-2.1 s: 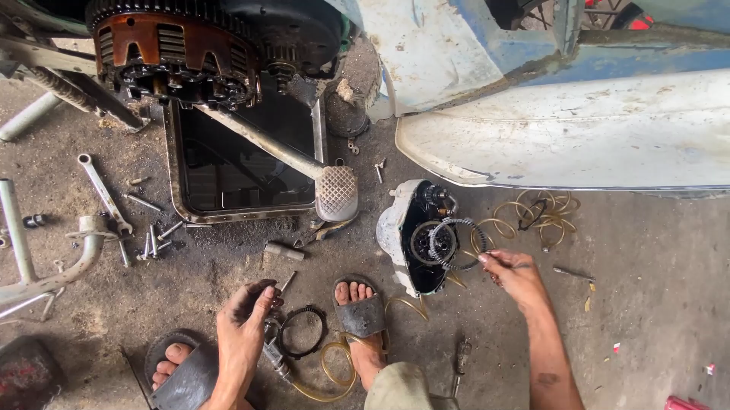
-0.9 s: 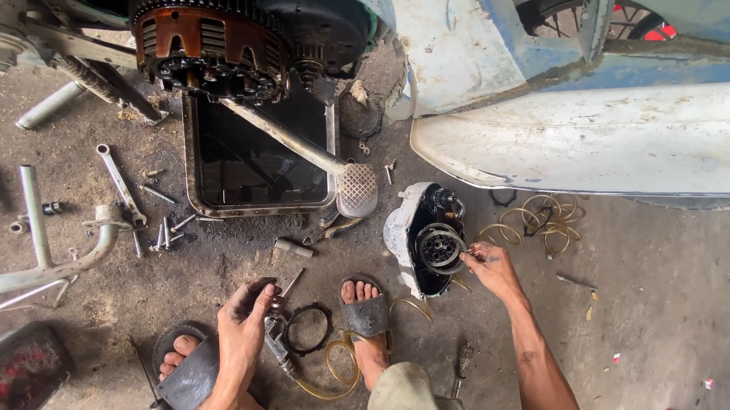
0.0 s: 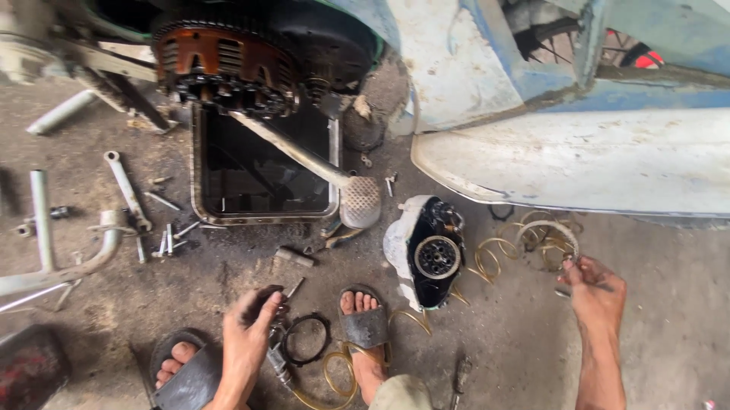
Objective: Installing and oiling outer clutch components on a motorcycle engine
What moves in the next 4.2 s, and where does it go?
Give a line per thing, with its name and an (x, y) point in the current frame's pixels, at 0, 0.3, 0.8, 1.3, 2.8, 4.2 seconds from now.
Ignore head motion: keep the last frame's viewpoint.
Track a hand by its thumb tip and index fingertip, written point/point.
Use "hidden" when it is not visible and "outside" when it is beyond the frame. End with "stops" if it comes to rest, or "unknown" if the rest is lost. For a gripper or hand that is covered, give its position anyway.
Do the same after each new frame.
thin steel clutch plate ring: (546, 245) (424, 288) (270, 182) (240, 108) (245, 89) (245, 89)
left hand: (279, 296)/(284, 291) (325, 302)/(328, 287) (213, 206)/(213, 198) (174, 139)/(172, 131) (190, 113)/(183, 110) (251, 275)/(290, 233)
right hand: (569, 262)/(572, 261) (453, 306)/(453, 294) (334, 208)/(330, 182) (305, 120)/(310, 106) (405, 149)/(417, 143) (455, 263)/(450, 244)

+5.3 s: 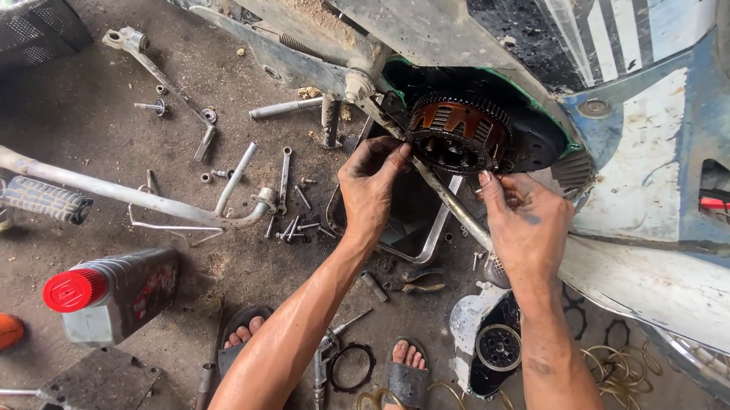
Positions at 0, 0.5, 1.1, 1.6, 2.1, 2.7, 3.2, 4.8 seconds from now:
round clutch hub with holes: (498, 347) (498, 347) (498, 347) (517, 346) (511, 347) (475, 374) (451, 354) (424, 288)
left hand: (410, 146)/(400, 142) (412, 143)/(401, 138) (381, 177)/(375, 163) (332, 316)/(327, 291) (359, 329)/(355, 306) outside/(464, 334) outside/(437, 318) (226, 389)/(206, 373)
right hand: (486, 182)/(487, 192) (488, 179)/(484, 191) (539, 296)/(549, 276) (505, 350)/(522, 341) (493, 355)/(521, 346) (506, 401)/(477, 357) (496, 354)/(493, 344) (393, 269)/(390, 323)

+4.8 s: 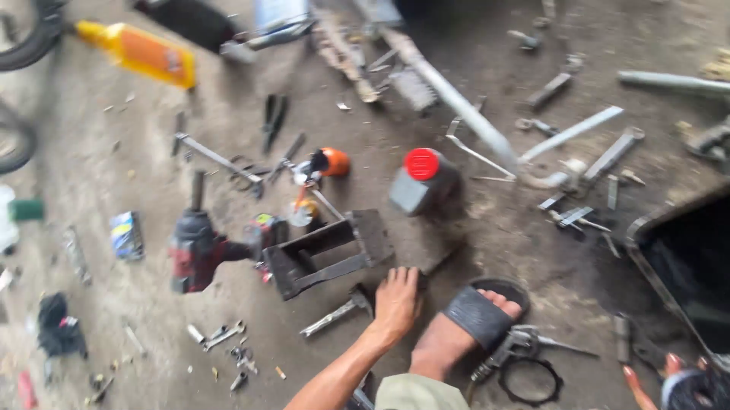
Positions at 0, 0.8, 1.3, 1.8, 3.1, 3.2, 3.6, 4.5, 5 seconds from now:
round clutch hub with holes: (696, 393) outside outside (727, 358) outside outside outside (725, 380) (703, 380)
long metal file with handle: (424, 279) (690, 401) (680, 364) (670, 382) (665, 374) (650, 354) (663, 368) (694, 378) (661, 366)
left hand: (418, 296)/(415, 274) (610, 395)/(661, 380) (624, 380)/(651, 362) (607, 387)/(638, 367) (610, 379)/(626, 359) (602, 363)/(616, 344) (577, 336)/(622, 340) (625, 362)/(629, 362) (594, 341)/(581, 346)
right hand: (654, 336)/(602, 381) outside outside outside outside outside outside outside outside

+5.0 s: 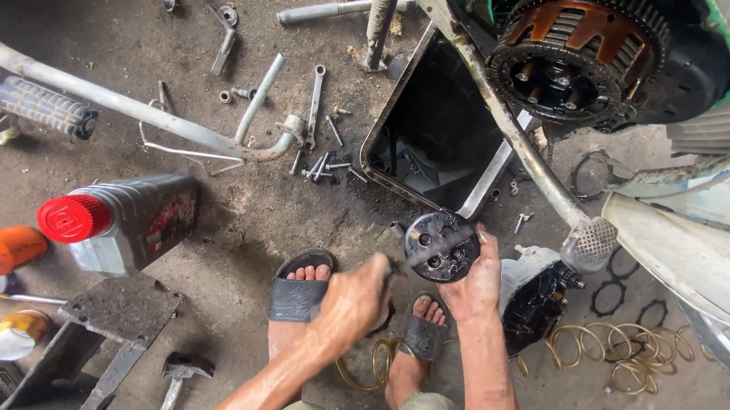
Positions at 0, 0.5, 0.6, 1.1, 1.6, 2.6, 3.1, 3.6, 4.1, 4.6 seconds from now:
round clutch hub with holes: (441, 246) (433, 246) (437, 241) (446, 224) (438, 237) (457, 219) (460, 221) (459, 226) (453, 246) (448, 262)
long metal file with handle: (411, 262) (393, 233) (409, 261) (435, 267) (420, 257) (413, 254) (417, 268) (412, 275) (399, 267) (400, 256)
left hand: (379, 262)/(373, 272) (376, 259)/(376, 270) (393, 265)/(381, 269) (410, 279)/(404, 274) (413, 266)/(397, 265) (402, 266)/(391, 270) (405, 276)/(393, 277) (378, 268)/(380, 274) (383, 269)/(371, 276) (390, 270)/(373, 272)
right hand: (477, 227)/(457, 221) (467, 226)/(448, 217) (471, 225)/(455, 214) (490, 207)/(462, 197) (484, 219)/(446, 207) (508, 226)/(479, 208) (505, 223)/(474, 197) (502, 219)/(472, 206) (489, 216)/(450, 212) (480, 228)/(451, 232)

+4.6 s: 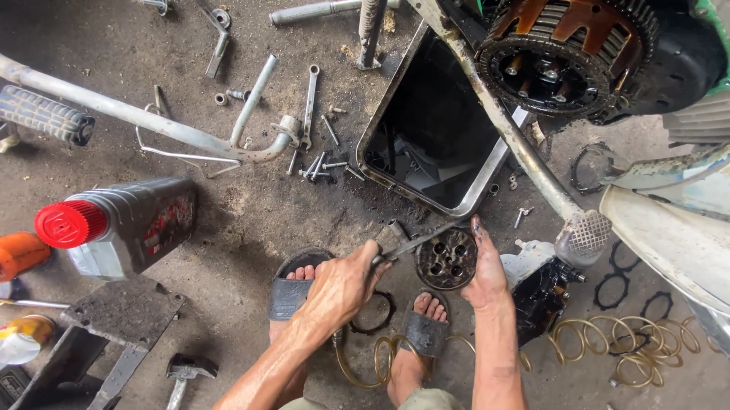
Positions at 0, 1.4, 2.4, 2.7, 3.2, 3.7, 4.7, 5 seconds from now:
round clutch hub with holes: (446, 257) (430, 245) (425, 242) (428, 242) (426, 258) (432, 249) (459, 231) (458, 231)
long metal file with handle: (397, 252) (395, 246) (413, 258) (396, 241) (412, 283) (427, 284) (403, 251) (394, 274)
left hand: (388, 266)/(371, 268) (395, 261)/(382, 265) (404, 269)/(390, 267) (393, 264)/(382, 265) (396, 285)/(391, 283) (406, 293)/(394, 284) (394, 272)/(385, 269) (398, 280)/(386, 278)
right hand: (477, 223)/(449, 228) (500, 251)/(461, 222) (485, 228)/(428, 209) (469, 216)/(431, 211) (454, 231)/(427, 222) (485, 230)/(457, 209) (509, 230)/(486, 207) (508, 226)/(486, 203)

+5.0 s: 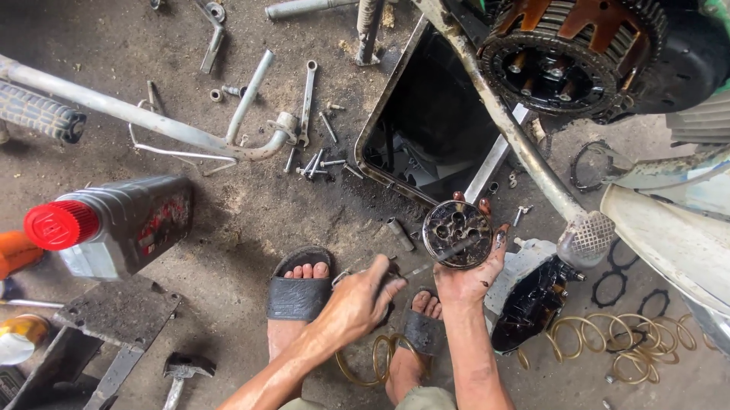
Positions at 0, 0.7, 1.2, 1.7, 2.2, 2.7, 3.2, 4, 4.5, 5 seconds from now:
round clutch hub with holes: (457, 233) (451, 232) (463, 214) (462, 202) (470, 198) (473, 206) (470, 179) (473, 184) (463, 188) (456, 189)
long metal file with handle: (394, 280) (242, 242) (251, 244) stops
gray oil bottle with red cap: (116, 225) (116, 225) (121, 224) (323, 208) (371, 176) (369, 195) (356, 215) (358, 228) (354, 232) (368, 215)
left hand: (397, 284)/(386, 282) (260, 251)/(244, 230) (171, 231)/(100, 241) (320, 236)/(306, 195) (407, 209)/(437, 189) (411, 225)/(440, 203) (403, 248)/(437, 210) (396, 255)/(434, 215) (410, 261)/(427, 226) (427, 240)/(442, 209)
right hand: (508, 229)/(486, 206) (464, 240)/(451, 211) (486, 207)/(485, 196) (487, 188)/(485, 180) (469, 197)/(470, 191) (481, 191)/(474, 201) (463, 206)/(484, 170) (470, 199)/(492, 179) (453, 199)/(499, 163) (455, 197)/(464, 171)

